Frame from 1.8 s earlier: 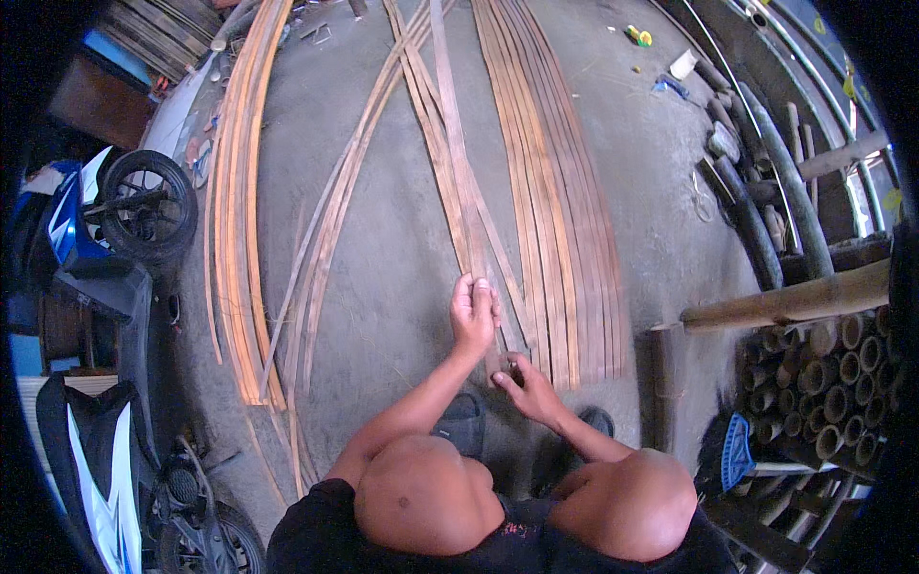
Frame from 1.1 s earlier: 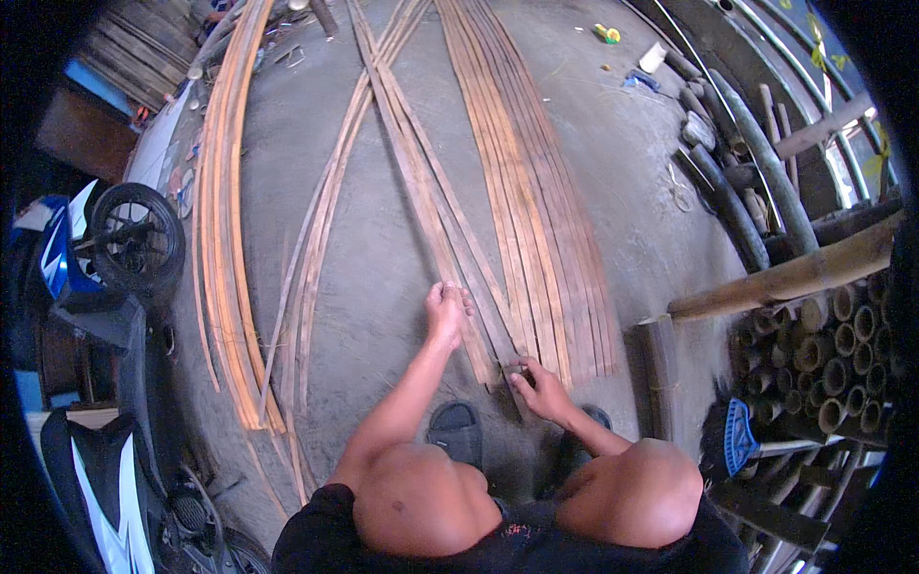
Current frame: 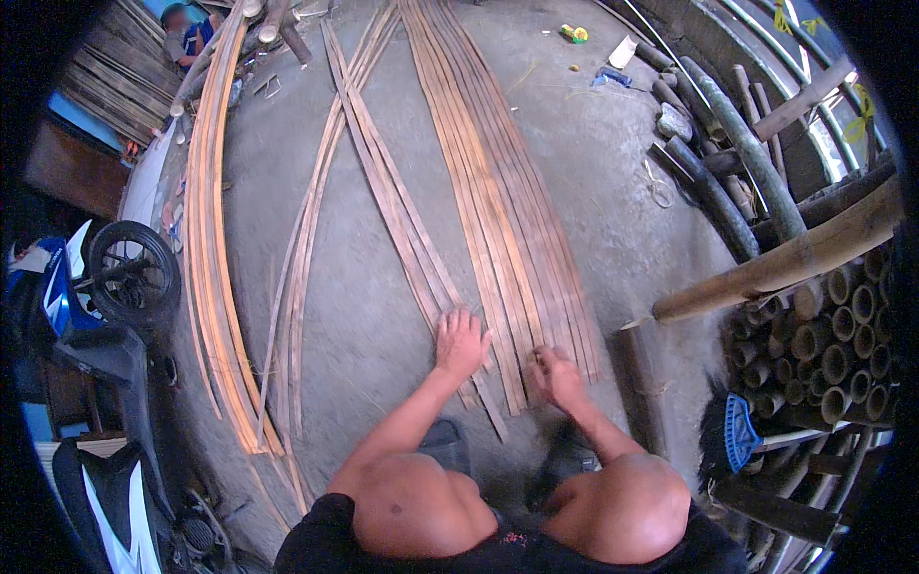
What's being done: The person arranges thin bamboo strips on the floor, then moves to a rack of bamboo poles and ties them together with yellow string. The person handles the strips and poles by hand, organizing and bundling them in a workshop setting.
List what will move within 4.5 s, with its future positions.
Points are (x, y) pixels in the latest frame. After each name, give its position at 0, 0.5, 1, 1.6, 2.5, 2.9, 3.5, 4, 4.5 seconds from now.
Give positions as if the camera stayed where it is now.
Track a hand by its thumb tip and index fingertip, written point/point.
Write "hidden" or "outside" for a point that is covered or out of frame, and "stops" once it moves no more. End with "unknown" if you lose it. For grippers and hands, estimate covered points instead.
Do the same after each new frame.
thin brown bamboo strip: (556, 212) (553, 203) (431, 183) (325, 213) hidden hidden hidden hidden hidden
wide brown bamboo strip: hidden hidden (530, 193) (515, 195) (453, 171) (403, 218) (426, 241) hidden hidden
thin brown bamboo strip: hidden hidden hidden hidden (519, 196) (519, 196) (545, 220) (408, 177) (302, 214)
wide brown bamboo strip: hidden hidden hidden hidden hidden hidden (528, 215) (528, 215) (516, 199)
left hand: (491, 333)/(474, 317) (498, 339)/(481, 312) (442, 275)/(462, 267) (327, 284)/(339, 284) (360, 302)/(356, 294) (436, 309)/(417, 289) (511, 329)/(504, 314) (442, 281)/(449, 268) (289, 323)/(291, 324)
right hand: (537, 365)/(540, 350) (590, 331)/(592, 314) (475, 380)/(478, 369) (542, 347)/(547, 329) (514, 365)/(516, 358) (481, 373)/(486, 369) (578, 342)/(586, 331) (479, 379)/(480, 362) (562, 340)/(574, 329)

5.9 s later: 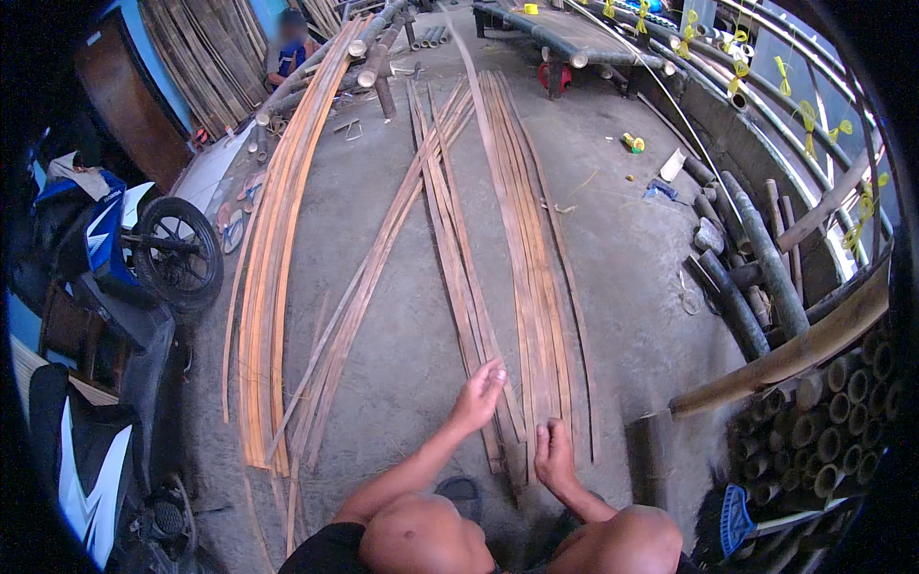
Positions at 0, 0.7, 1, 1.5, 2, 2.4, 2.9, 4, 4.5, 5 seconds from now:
wide brown bamboo strip: (518, 251) (470, 297) (470, 297) hidden hidden hidden hidden hidden hidden hidden
narrow dark bamboo strip: (570, 280) (568, 295) (563, 295) (519, 283) (392, 260) (362, 277) hidden hidden hidden hidden
wide tan bamboo strip: hidden hidden hidden hidden (558, 301) (565, 297) (474, 268) (481, 310) hidden hidden
thin orange bamboo strip: hidden hidden hidden hidden hidden hidden (549, 291) (466, 253) (368, 255) hidden
orange bamboo strip: hidden hidden hidden hidden hidden hidden hidden (543, 303) (545, 295) (485, 267)
left hand: (499, 374)/(497, 359) (495, 398)/(482, 379) (521, 394)/(514, 379) (502, 356)/(514, 351) (371, 324)/(377, 320) (319, 353)/(319, 354) (384, 348)/(379, 337) (456, 345)/(455, 339) (325, 348)/(326, 343) (380, 354)/(371, 343)
right hand: (543, 427)/(546, 427) (583, 419)/(599, 407) (577, 426)/(592, 421) (531, 431)/(536, 415) (561, 428)/(571, 412) (583, 417)/(590, 412) (519, 434)/(523, 437) (509, 435)/(517, 423) (558, 426)/(569, 415) (521, 442)/(527, 425)

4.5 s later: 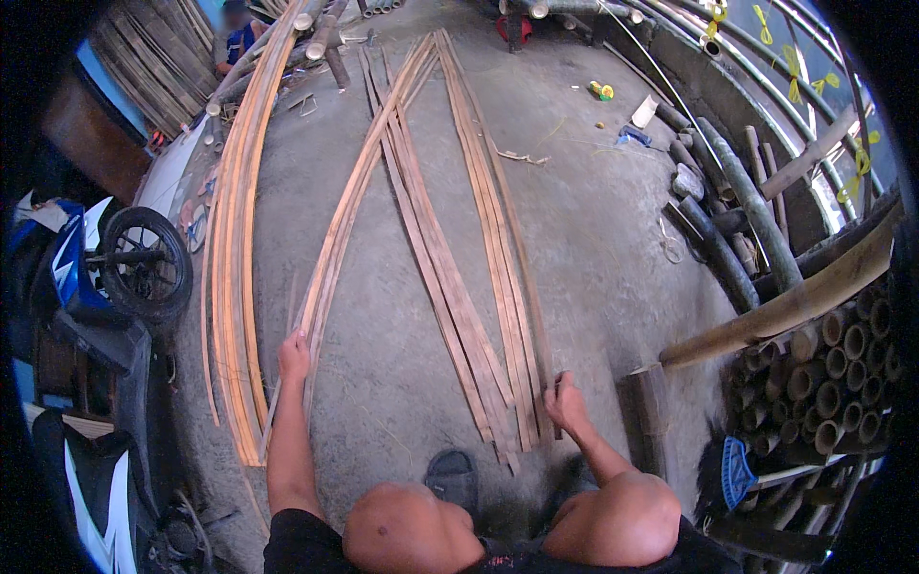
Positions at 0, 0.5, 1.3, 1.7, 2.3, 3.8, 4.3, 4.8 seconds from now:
orange bamboo strip: (523, 251) (456, 228) (444, 261) hidden hidden hidden hidden hidden
thin tan bamboo strip: hidden (508, 254) (509, 253) (410, 232) (332, 249) hidden hidden hidden
long light bamboo strip: (491, 258) (491, 258) (491, 258) (491, 258) (491, 258) (542, 50) hidden hidden
left hand: (303, 332)/(303, 327) (359, 331)/(348, 320) (525, 367)/(511, 351) (419, 307)/(427, 308) (302, 338)/(297, 333) (373, 439)/(368, 432) outside/(240, 0) unknown
right hand: (549, 387)/(559, 375) (511, 408)/(516, 389) (533, 396)/(543, 385) (512, 391)/(518, 373) (531, 386)/(535, 371) (659, 232)/(662, 229) unknown

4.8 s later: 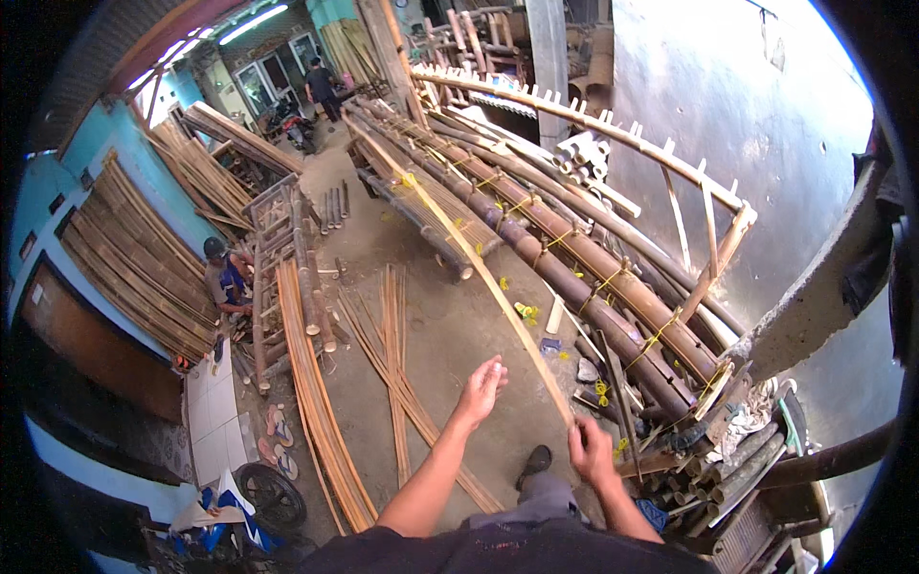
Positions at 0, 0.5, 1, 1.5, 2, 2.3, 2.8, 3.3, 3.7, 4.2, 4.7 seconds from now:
long light bamboo strip: (484, 273) (536, 211) (517, 208) (523, 210) (518, 208) (526, 205) (587, 259) (597, 264) (609, 267) (599, 261) (571, 247)
left hand: (495, 367)/(496, 358) (499, 330)/(497, 327) (523, 227)/(526, 218) (527, 217)/(532, 210) (515, 214)/(518, 213) (533, 203)/(538, 200) (634, 315)/(639, 313) (631, 293)/(633, 290) (641, 295)/(640, 288) (643, 298)/(643, 289) (644, 305)/(651, 298)
right hand: (570, 428)/(573, 418) (649, 314)/(650, 311) (682, 349)/(688, 348) (673, 349)/(681, 349) (685, 377)/(689, 374) (686, 387)/(684, 374) (687, 365)/(694, 351) (568, 409)/(576, 407) (537, 428)/(542, 428) (514, 431)/(519, 431) (530, 415)/(534, 415)

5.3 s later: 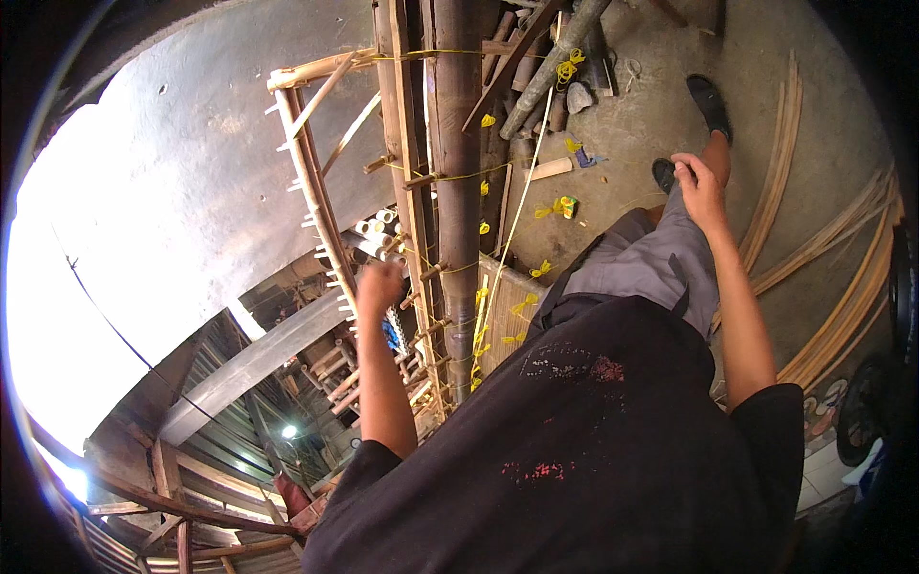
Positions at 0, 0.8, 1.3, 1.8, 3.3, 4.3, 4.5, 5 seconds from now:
long light bamboo strip: (416, 251) (417, 268) (423, 273) (438, 327) (425, 317) (426, 232) stops
yellow string bundle: hidden hidden hidden hidden hidden (492, 156) (508, 150) (524, 136)
left hand: (403, 256)/(400, 259) (416, 279)/(415, 271) (422, 264)/(420, 258) (436, 241)/(426, 235) (403, 223)/(390, 222) (433, 72)/(429, 71) (434, 69)/(431, 66) (438, 76)/(436, 72)
right hand: (678, 163)/(674, 156) (691, 162)/(686, 156) (464, 191)/(456, 177) (403, 318)/(399, 315) (427, 308)/(421, 301) (493, 102)/(496, 107) (506, 76)/(508, 87) (524, 65)/(525, 85)

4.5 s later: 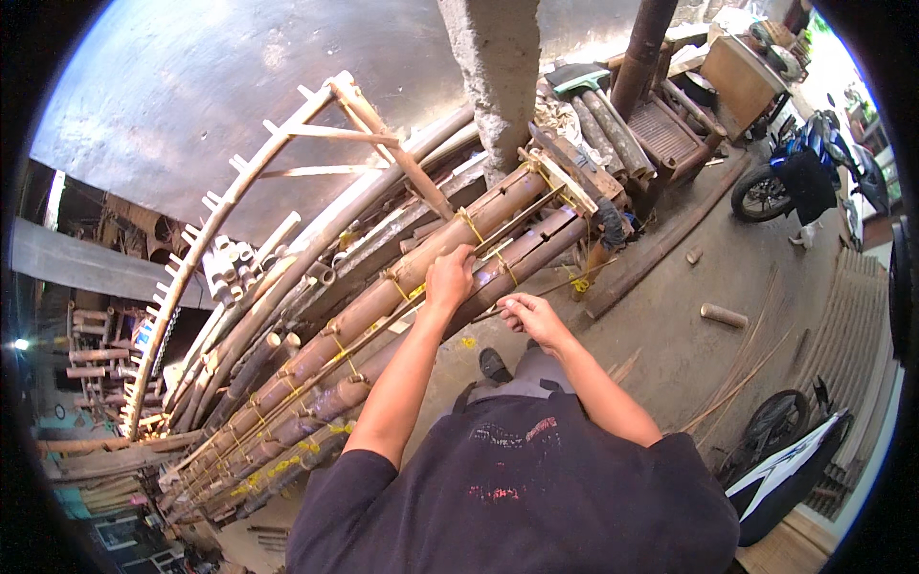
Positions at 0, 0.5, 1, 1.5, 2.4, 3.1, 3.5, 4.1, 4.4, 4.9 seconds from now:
yellow string bundle: (468, 342) (474, 335) (471, 335) (467, 326) (384, 201) (489, 184) (469, 331) (438, 330) (436, 327) (437, 335)
long dark flat stick: (560, 284) (560, 284) (560, 284) (560, 284) (560, 284) (560, 284) (560, 284) (560, 284) (518, 304) (519, 306)
left hand: (472, 258)/(469, 251) (469, 264)/(467, 257) (477, 260)/(473, 253) (482, 260)/(478, 257) (468, 257)/(464, 260) (444, 202)/(436, 204) (431, 309)/(421, 319) (431, 361)/(430, 364) (431, 365)/(432, 364) (422, 352)/(417, 358)
right hand: (508, 305)/(498, 308) (511, 299)/(499, 308) (509, 300)/(504, 305) (489, 270)/(492, 282) (448, 261)/(465, 272) (505, 335)/(514, 333) (604, 223)/(611, 192) (577, 312)/(565, 294) (551, 308)/(547, 288) (546, 323)/(540, 309)

